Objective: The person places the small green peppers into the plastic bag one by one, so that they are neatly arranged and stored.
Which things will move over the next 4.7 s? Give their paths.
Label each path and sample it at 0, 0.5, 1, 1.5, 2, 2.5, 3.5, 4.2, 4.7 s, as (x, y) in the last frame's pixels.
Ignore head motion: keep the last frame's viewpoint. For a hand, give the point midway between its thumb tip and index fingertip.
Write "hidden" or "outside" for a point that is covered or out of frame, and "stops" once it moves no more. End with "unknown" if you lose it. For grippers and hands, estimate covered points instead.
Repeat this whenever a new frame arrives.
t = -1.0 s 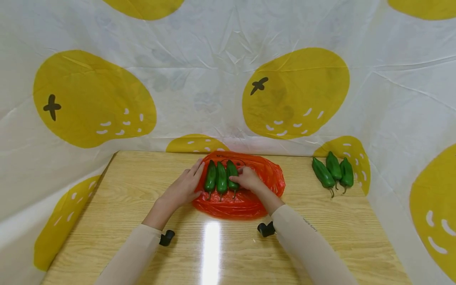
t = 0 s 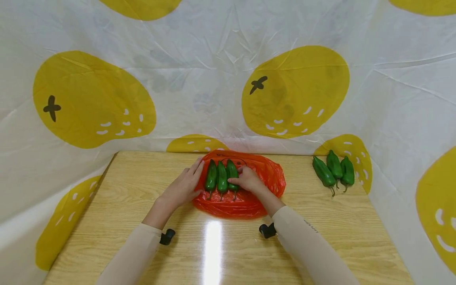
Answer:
right hand: (237, 176) (240, 172) (243, 170) (265, 166) (298, 161) (325, 159) (328, 165) (328, 169) (325, 171)

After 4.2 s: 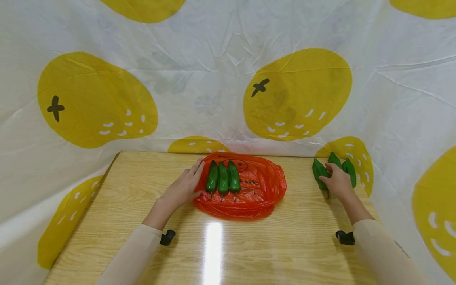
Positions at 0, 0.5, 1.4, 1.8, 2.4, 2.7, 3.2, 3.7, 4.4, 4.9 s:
small green pepper: (321, 174) (319, 174) (319, 175) (320, 175) (319, 172) (315, 167) (305, 157) (288, 157) (263, 165) (250, 170)
right hand: (329, 171) (326, 173) (325, 175) (326, 175) (325, 172) (320, 168) (310, 159) (292, 159) (267, 167) (255, 172)

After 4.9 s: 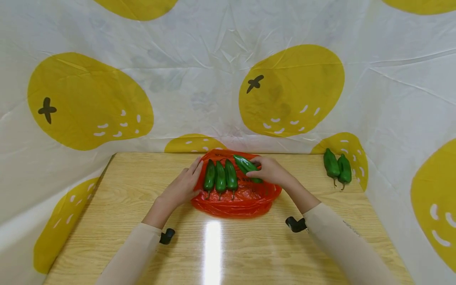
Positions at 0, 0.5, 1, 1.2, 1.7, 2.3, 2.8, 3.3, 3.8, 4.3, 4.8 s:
right hand: (252, 170) (248, 173) (246, 172) (246, 174) (245, 175) (245, 177) (246, 175) (249, 171) (259, 173) (284, 170) (314, 162)

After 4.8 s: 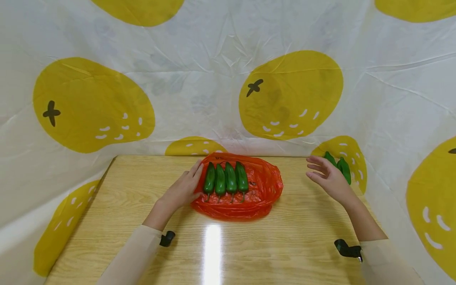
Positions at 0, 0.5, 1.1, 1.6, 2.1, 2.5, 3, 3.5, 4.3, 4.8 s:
small green pepper: (331, 160) (331, 160) (330, 165) (330, 165) (327, 166) (323, 169) (319, 168) (318, 168) (320, 169) (315, 166)
right hand: (314, 165) (331, 160) (336, 159) (336, 161) (335, 164) (330, 166) (326, 169) (325, 170) (329, 170) (323, 167)

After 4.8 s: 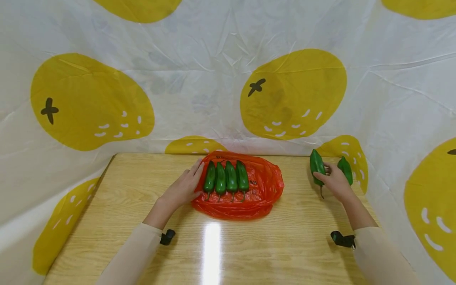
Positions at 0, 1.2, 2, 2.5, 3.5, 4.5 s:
small green pepper: (317, 167) (290, 155) (261, 159) (244, 168) (223, 173) (217, 175)
right hand: (324, 167) (295, 156) (266, 160) (248, 169) (226, 173) (220, 176)

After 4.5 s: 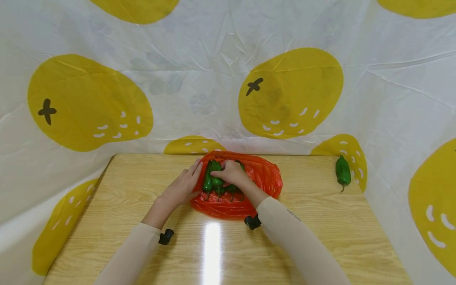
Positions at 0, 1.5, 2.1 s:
right hand: (219, 174) (223, 171) (233, 170)

